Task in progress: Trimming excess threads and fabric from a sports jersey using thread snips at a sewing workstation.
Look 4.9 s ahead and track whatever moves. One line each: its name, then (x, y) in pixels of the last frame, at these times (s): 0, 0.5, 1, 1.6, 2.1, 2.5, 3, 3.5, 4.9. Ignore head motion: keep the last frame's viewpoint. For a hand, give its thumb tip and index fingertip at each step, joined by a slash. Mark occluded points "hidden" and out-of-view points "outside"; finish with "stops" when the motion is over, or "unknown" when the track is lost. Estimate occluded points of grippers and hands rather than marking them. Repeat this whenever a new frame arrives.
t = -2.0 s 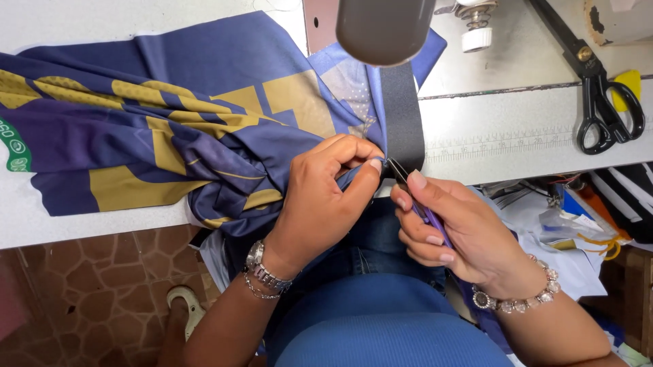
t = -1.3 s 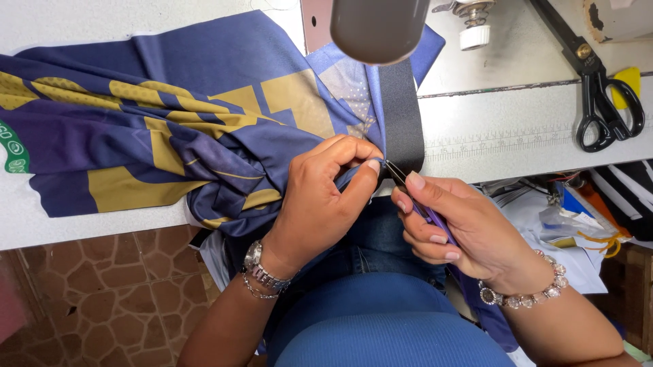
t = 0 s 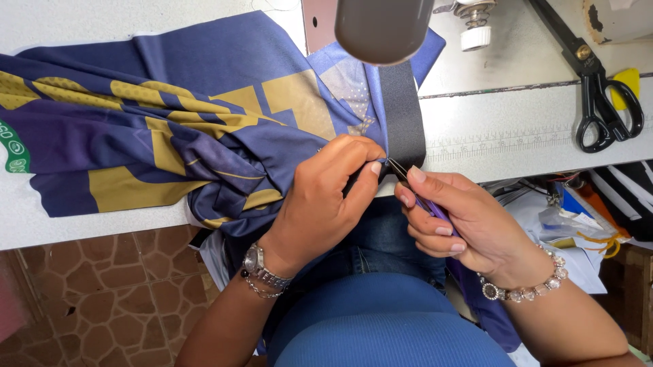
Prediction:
navy and gold sports jersey: (230, 138) (231, 138) (232, 138) (231, 136) (228, 123) (229, 145) (192, 164) (172, 187) (240, 129)
purple thread snips: (422, 199) (421, 195) (446, 150) (447, 137) (529, 73) stops
left hand: (375, 161)/(382, 161) (372, 161)/(380, 163) (386, 171)/(384, 166) (381, 167)/(394, 138) (413, 122)/(405, 65) (391, 179)/(369, 162) (356, 195)/(331, 178) (283, 190)/(279, 168) (349, 200)/(361, 142)
right hand: (411, 170)/(412, 207) (406, 166)/(413, 203) (412, 156)/(451, 181) (422, 140)/(438, 166) (447, 117)/(450, 106) (399, 188)/(400, 169) (419, 141)/(395, 136) (351, 229)/(347, 224) (400, 184)/(404, 180)

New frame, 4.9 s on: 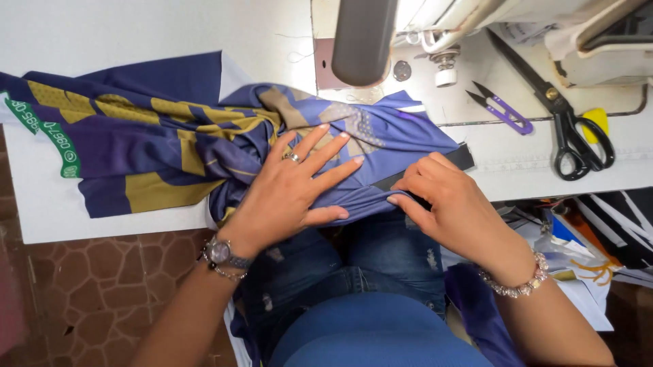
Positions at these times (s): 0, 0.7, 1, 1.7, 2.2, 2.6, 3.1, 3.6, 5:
navy and gold sports jersey: (255, 148) (268, 148) (266, 149) (241, 146) (279, 216) (256, 215) (312, 284) (286, 244) (336, 315)
left hand: (347, 214)/(358, 162) (361, 207)/(369, 206) (367, 211)/(370, 206) (340, 161)/(326, 139) (402, 340)/(432, 274) (363, 237)/(363, 232) (348, 223)/(334, 205) (331, 288)/(330, 262) (361, 327)/(355, 301)
right hand: (391, 200)/(395, 196) (383, 197)/(393, 196) (380, 190)/(387, 190) (384, 213)/(395, 181) (414, 173)/(409, 165) (416, 184)/(438, 177) (515, 188)/(519, 171) (414, 234)/(405, 236) (460, 219)/(439, 204)

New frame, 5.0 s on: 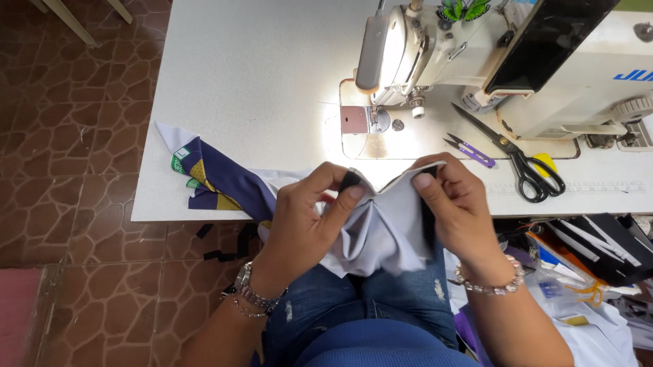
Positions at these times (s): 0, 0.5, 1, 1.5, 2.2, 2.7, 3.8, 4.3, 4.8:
navy and gold sports jersey: (352, 224) (385, 216) (308, 184) (283, 148) (256, 138) (268, 144) (252, 185) (245, 134) (47, 34)
left hand: (365, 187)/(363, 189) (408, 293)/(387, 232) (300, 124)/(325, 144) (263, 140)/outside (252, 53)/(243, 13) (204, 24)/(213, 24) (192, 179)/(205, 168) (23, 95)/(63, 37) (1, 136)/outside
right hand: (425, 172)/(414, 168) (457, 156)/(447, 141) (437, 175)/(426, 141) (398, 103)/(391, 99) outside (312, 140)/(300, 19) (346, 123)/(334, 102) outside outside

